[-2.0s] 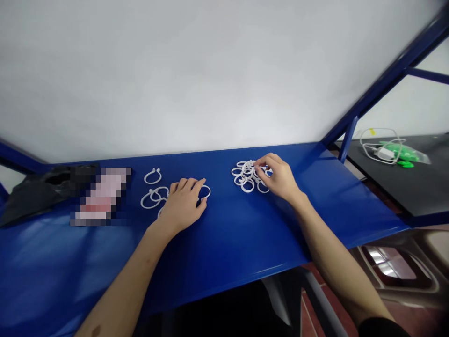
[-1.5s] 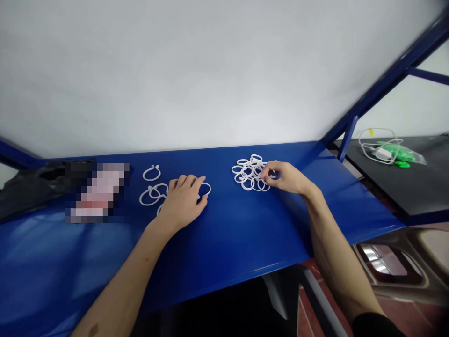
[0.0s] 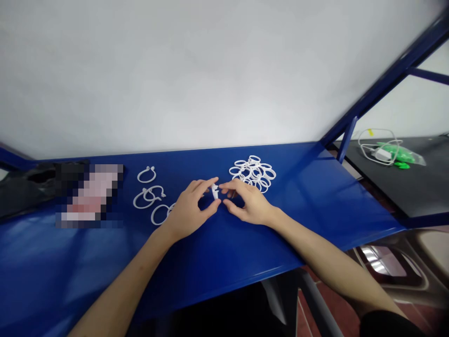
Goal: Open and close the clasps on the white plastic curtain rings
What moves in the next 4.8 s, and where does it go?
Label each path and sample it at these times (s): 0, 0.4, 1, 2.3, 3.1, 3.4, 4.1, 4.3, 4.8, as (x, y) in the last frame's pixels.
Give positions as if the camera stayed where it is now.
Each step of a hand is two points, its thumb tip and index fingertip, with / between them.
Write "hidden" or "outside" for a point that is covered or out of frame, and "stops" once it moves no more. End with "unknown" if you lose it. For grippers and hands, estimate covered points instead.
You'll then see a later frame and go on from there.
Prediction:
white plastic curtain ring: (215, 192) (214, 196) (216, 192) (255, 160) (254, 158) (254, 158) hidden hidden hidden
white plastic curtain ring: (154, 193) (154, 193) (154, 193) (189, 191) (214, 196) (213, 198) (242, 160) (248, 162) (242, 156)
white plastic curtain ring: (144, 199) (144, 199) (144, 199) (144, 199) (144, 199) (144, 199) (173, 195) (182, 194) (189, 192)
left hand: (217, 199)/(219, 180) (217, 202)/(220, 184) (213, 199)/(214, 179) (187, 194)/(192, 186) (214, 199)/(220, 185) (216, 202)/(220, 187) (199, 193)/(194, 179) (193, 195)/(183, 180) (194, 191)/(191, 177)
right hand: (225, 202)/(217, 189) (226, 201)/(220, 200) (227, 198)/(220, 197) (257, 163)/(258, 155) (224, 198)/(219, 194) (224, 200)/(219, 199) (249, 163)/(247, 164) (255, 159)/(255, 160) (252, 161)/(250, 159)

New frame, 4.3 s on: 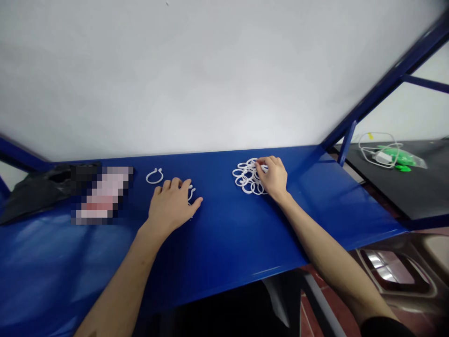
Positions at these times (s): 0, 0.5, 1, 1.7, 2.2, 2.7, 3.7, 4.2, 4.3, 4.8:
white plastic curtain ring: (189, 194) (196, 192) (220, 197) (221, 190) (264, 166) hidden hidden hidden hidden hidden
white plastic curtain ring: (154, 177) (154, 177) (154, 177) (154, 177) (155, 176) (184, 176) (221, 195) (219, 198) stops
left hand: (199, 196)/(189, 182) (200, 192)/(197, 178) (223, 203)/(223, 185) (219, 201)/(215, 181) (169, 179)/(158, 179) (186, 181)/(184, 184) (221, 202)/(222, 190) (223, 203)/(223, 191) (224, 205)/(222, 194) (222, 204)/(219, 195)
right hand: (258, 162)/(257, 163) (255, 163)/(253, 162) (227, 199)/(223, 195) (230, 194)/(226, 193) (259, 164)/(259, 163) (255, 164)/(254, 160) (229, 194)/(225, 195) (229, 197)/(224, 196) (230, 196)/(224, 198) (227, 197)/(222, 191)

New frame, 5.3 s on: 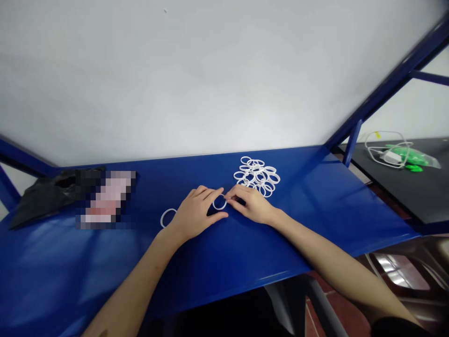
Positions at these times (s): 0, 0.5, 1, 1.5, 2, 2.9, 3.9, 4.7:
white plastic curtain ring: (220, 202) (261, 170) hidden hidden hidden hidden hidden hidden
white plastic curtain ring: (184, 216) (184, 216) (184, 213) (211, 203) (217, 210) (260, 171) hidden hidden
white plastic curtain ring: (169, 219) (169, 219) (169, 218) (201, 209) (207, 213) (198, 213) (219, 214) (269, 170)
left hand: (225, 212)/(224, 191) (185, 226)/(180, 197) (179, 223)/(182, 203) (214, 211)/(208, 197) (221, 216)/(215, 205) (202, 222)/(197, 202) (222, 219)/(213, 211) (206, 205)/(203, 193)
right hand: (229, 201)/(225, 200) (263, 173)/(260, 175) (259, 177)/(254, 175) (224, 216)/(217, 200) (228, 214)/(222, 215) (257, 169)/(254, 170) (228, 212)/(223, 218) (266, 167)/(265, 168)

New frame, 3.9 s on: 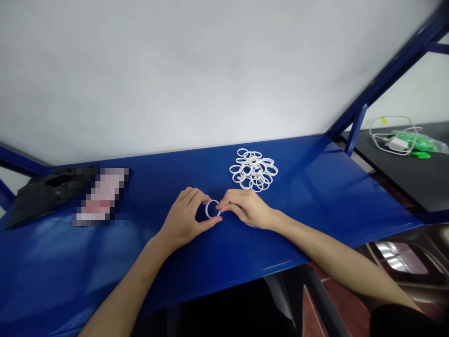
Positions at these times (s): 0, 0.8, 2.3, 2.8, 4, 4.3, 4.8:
white plastic curtain ring: (213, 209) (265, 162) hidden hidden hidden hidden hidden
left hand: (218, 213)/(208, 205) (203, 200)/(199, 188) stops
right hand: (223, 207)/(218, 212) (263, 159)/(263, 159) (220, 220)/(215, 205) stops

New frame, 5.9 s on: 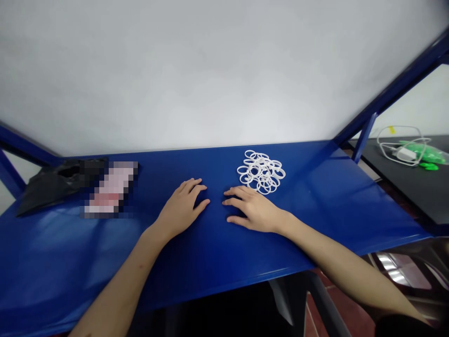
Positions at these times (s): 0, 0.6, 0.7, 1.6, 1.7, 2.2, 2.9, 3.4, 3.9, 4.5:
white plastic curtain ring: hidden hidden hidden hidden hidden hidden (241, 184) (230, 189) (222, 201) (224, 200)
white plastic curtain ring: hidden hidden hidden hidden hidden hidden hidden (232, 191) (225, 198) (247, 191)
left hand: (207, 199)/(207, 189) (207, 199)/(207, 189) (207, 199)/(206, 189) (207, 199)/(206, 189) (207, 199)/(206, 189) (206, 199)/(205, 189) (206, 199)/(206, 189) (208, 198)/(208, 188) (214, 201)/(214, 198) (216, 207)/(221, 202)
right hand: (228, 220)/(222, 205) (228, 220)/(222, 205) (228, 220)/(222, 205) (244, 186)/(243, 177) (250, 181)/(250, 173) (248, 186)/(247, 183) (246, 188)/(244, 187) (237, 198)/(232, 198) (231, 204)/(226, 204) (242, 185)/(236, 180)

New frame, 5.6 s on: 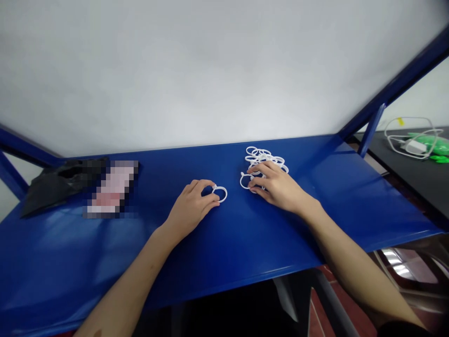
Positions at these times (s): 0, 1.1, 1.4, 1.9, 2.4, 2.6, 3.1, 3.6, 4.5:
white plastic curtain ring: (219, 195) (221, 194) (220, 195) (223, 195) (220, 197) (219, 194) (178, 174) (171, 177) (171, 177)
white plastic curtain ring: (247, 181) (224, 193) (223, 195) (225, 194) (223, 197) (222, 194) (184, 173) (180, 174) (180, 174)
left hand: (217, 200)/(218, 201) (221, 200)/(221, 198) (221, 200)/(219, 201) (223, 201)/(221, 200) (224, 202)/(218, 211) (223, 197)/(217, 206) (185, 181)/(186, 177) (201, 185)/(204, 184) (209, 192)/(211, 193)
right hand: (252, 187)/(249, 189) (228, 202)/(226, 201) (227, 202)/(228, 201) (228, 201)/(230, 202) (227, 204)/(230, 208) (229, 200)/(230, 203) (259, 169)/(255, 163) (267, 163)/(263, 159) (276, 173)/(269, 161)

